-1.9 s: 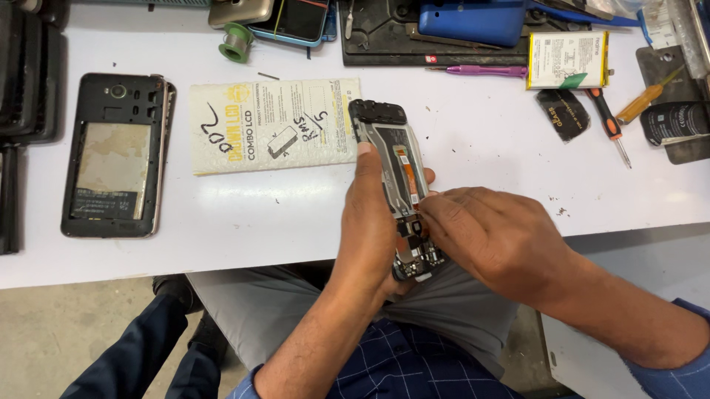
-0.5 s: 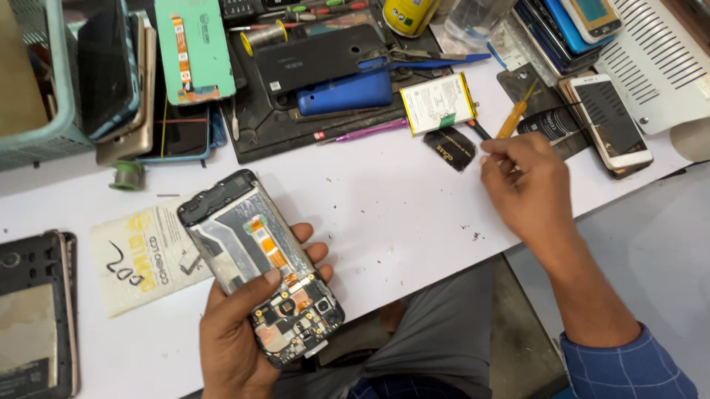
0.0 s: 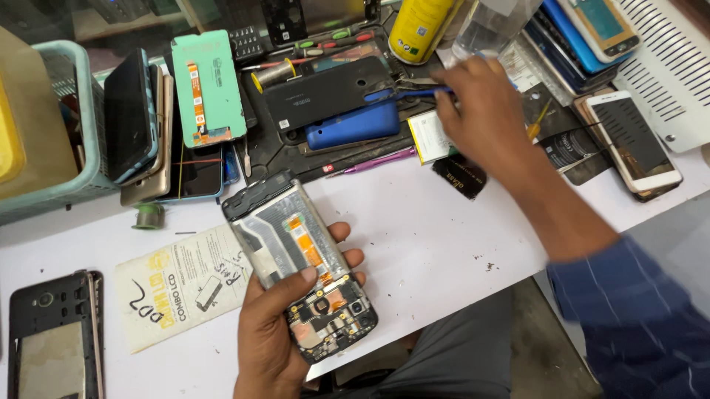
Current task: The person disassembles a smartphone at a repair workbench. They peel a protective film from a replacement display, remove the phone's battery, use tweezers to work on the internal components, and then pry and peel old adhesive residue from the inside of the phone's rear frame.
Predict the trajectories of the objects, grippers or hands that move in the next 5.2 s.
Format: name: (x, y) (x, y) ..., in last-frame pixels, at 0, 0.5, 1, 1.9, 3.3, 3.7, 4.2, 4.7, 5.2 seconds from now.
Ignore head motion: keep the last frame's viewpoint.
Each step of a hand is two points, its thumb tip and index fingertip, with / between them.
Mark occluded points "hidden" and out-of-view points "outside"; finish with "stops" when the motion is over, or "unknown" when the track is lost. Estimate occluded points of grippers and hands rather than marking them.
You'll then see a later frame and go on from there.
opened phone frame with exposed circuit board: (300, 264) (307, 272) (316, 293) (318, 315) (337, 333) stops
curved metal tweezers: (419, 83) (453, 144) (509, 244) (482, 367) (481, 346) (472, 333) (469, 326) (469, 327) (476, 342)
left hand: (313, 275)/(310, 221) (326, 300)/(332, 232) (327, 332)/(334, 242) (335, 372)/(349, 272) (334, 393)/(363, 286) (342, 393)/(364, 289) (342, 390)/(370, 294) (340, 391)/(365, 291) (340, 388)/(362, 286)
right hand: (440, 97)/(438, 77) (478, 83)/(476, 75) (581, 274)/(507, 230) (453, 355)/(448, 326) (454, 350)/(438, 336) (449, 346)/(432, 327) (446, 340)/(428, 321) (446, 345)/(428, 325) (445, 356)/(429, 333)

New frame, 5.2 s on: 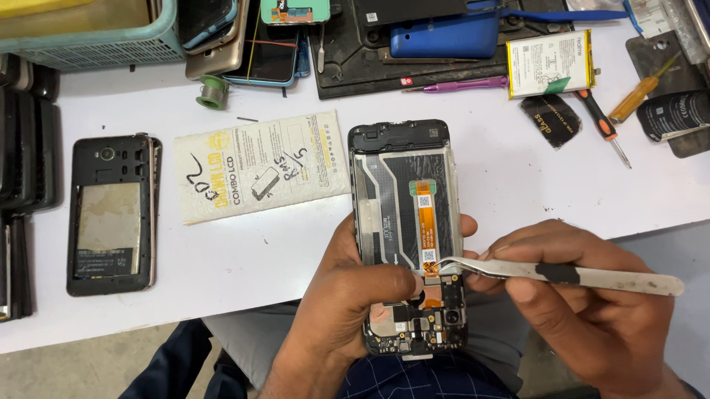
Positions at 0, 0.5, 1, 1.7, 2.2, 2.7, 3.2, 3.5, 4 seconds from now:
opened phone frame with exposed circuit board: (407, 236) (406, 237) (407, 237) (380, 220) (361, 201) (372, 205) (370, 178) (368, 126) (378, 160)
replacement display with green backing and orange flex cable: hidden hidden hidden hidden hidden hidden (376, 172) (366, 122) (377, 157)
curved metal tweezers: (557, 273) (557, 267) (542, 273) (575, 174) (421, 132) stops
left hand: (405, 285)/(435, 199) (405, 285)/(436, 206) (407, 287)/(435, 207) (379, 264)/(407, 185) (341, 179)/(384, 166) (350, 178)/(381, 173) (281, 168)/(393, 206) (305, 158)/(314, 140) (355, 158)/(367, 151)
right hand: (521, 279)/(505, 256) (526, 275)/(510, 249) (511, 279)/(496, 254) (544, 176)/(529, 171) (463, 141)/(467, 105) (396, 207)/(379, 200) (404, 180)/(394, 155) (391, 132)/(372, 119) (386, 143)/(370, 131)

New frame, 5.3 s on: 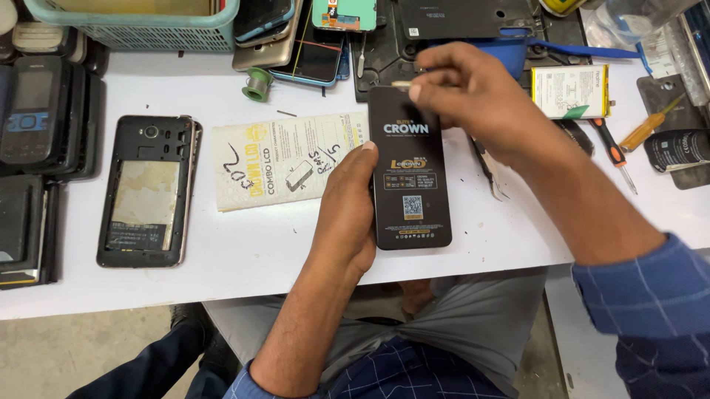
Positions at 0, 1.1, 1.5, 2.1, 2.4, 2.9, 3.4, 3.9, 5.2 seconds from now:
opened phone frame with exposed circuit board: (408, 168) (408, 147) (396, 146) (381, 155) (380, 156) (396, 171) (403, 132) (409, 131) (416, 132)
replacement display with green backing and orange flex cable: (408, 166) (408, 144) (397, 143) (382, 139) (382, 141) (397, 155) (410, 129) (416, 125) (438, 128)
left hand: (369, 146)/(397, 144) (335, 117)/(387, 117) (316, 91)/(410, 92) (308, 100)/(384, 88) (313, 101)/(384, 94) (347, 96)/(386, 107) (433, 137)/(411, 117) (437, 138)/(417, 120) (446, 144)/(415, 109)
right hand: (416, 94)/(418, 65) (465, 161)/(438, 154) (461, 159)/(435, 153) (430, 232)/(436, 155) (432, 233)/(434, 158) (429, 224)/(422, 170) (455, 212)/(428, 171) (462, 210)/(430, 173) (477, 194)/(430, 172)

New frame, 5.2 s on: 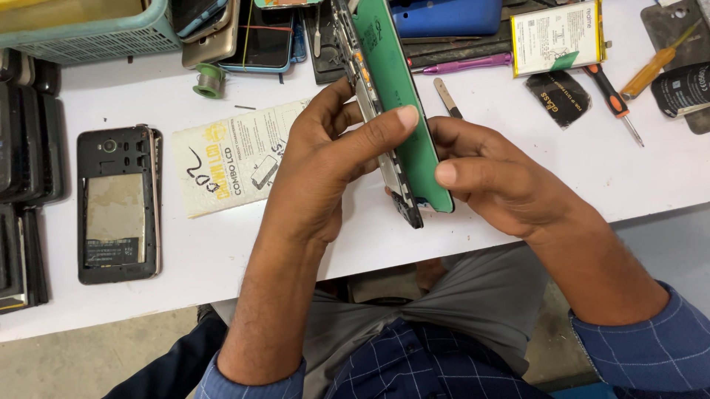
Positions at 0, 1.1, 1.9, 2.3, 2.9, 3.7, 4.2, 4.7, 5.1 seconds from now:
opened phone frame with exposed circuit board: (373, 109) (363, 114) (379, 119) (378, 118) (345, 109) (298, 120) (323, 130) (265, 138) (265, 138)
replacement display with green backing and orange flex cable: (402, 100) (395, 103) (402, 96) (411, 95) (438, 88) (471, 96) (482, 105) (438, 116) (413, 119)
left hand: (398, 120)/(376, 82) (381, 132)/(375, 97) (401, 137)/(365, 82) (402, 142)/(367, 76) (364, 136)/(335, 82) (327, 138)/(277, 77) (328, 182)/(287, 68) (351, 101)/(356, 95) (363, 89)/(380, 102)
right hand: (446, 170)/(404, 148) (448, 176)/(402, 135) (422, 153)/(410, 165) (431, 146)/(419, 160) (456, 140)/(436, 137) (492, 140)/(466, 134) (506, 132)/(474, 125) (467, 140)/(432, 133) (440, 144)/(410, 130)

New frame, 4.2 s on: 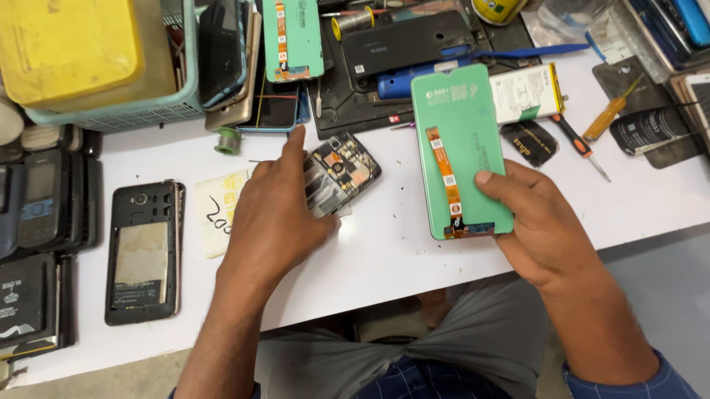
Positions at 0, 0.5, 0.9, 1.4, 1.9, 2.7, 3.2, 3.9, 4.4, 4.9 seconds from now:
opened phone frame with exposed circuit board: (324, 181) (277, 186) stops
replacement display with green backing and orange flex cable: (461, 153) (423, 164) (402, 167) (399, 175) (374, 145) outside outside (325, 9) (328, 3) outside
left hand: (329, 224)/(292, 129) (347, 156)/(351, 149) (357, 145)/(372, 155) (357, 157)/(374, 169) (347, 145)/(359, 162) (320, 222)/(322, 215) (326, 231)/(327, 224) stops
right hand: (484, 176)/(457, 170) (450, 184)/(420, 179) (427, 188)/(401, 176) (470, 172)/(425, 176) (379, 204)/(409, 114) (378, 52)/outside (354, 36)/outside (349, 47)/outside (354, 37)/outside (397, 9)/outside

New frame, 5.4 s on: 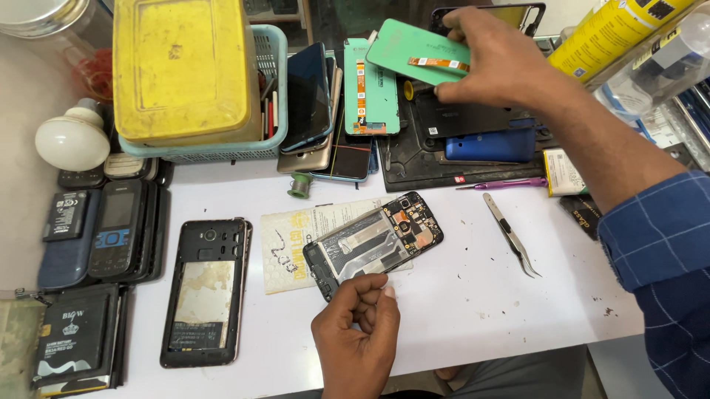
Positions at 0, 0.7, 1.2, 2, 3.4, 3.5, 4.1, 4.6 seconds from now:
opened phone frame with exposed circuit board: (373, 244) (373, 244) (373, 244) (373, 244) (395, 254) (393, 253) (472, 257) (469, 247)
replacement display with green backing and orange flex cable: (427, 55) (410, 73) (410, 74) (412, 80) stops
left hand: (390, 293)/(387, 284) (385, 295)/(376, 279) (383, 296)/(373, 280) (383, 298)/(372, 284) (381, 249)/(354, 222) (364, 234)/(351, 222) (428, 254)/(428, 243) (450, 270)/(443, 250)
right hand: (443, 93)/(452, 22) (423, 107)/(430, 42) (420, 108)/(426, 44) (455, 172)/(458, 129) (440, 324)/(434, 304) (441, 324)/(435, 304) (464, 297)/(455, 292) (452, 309)/(465, 274)

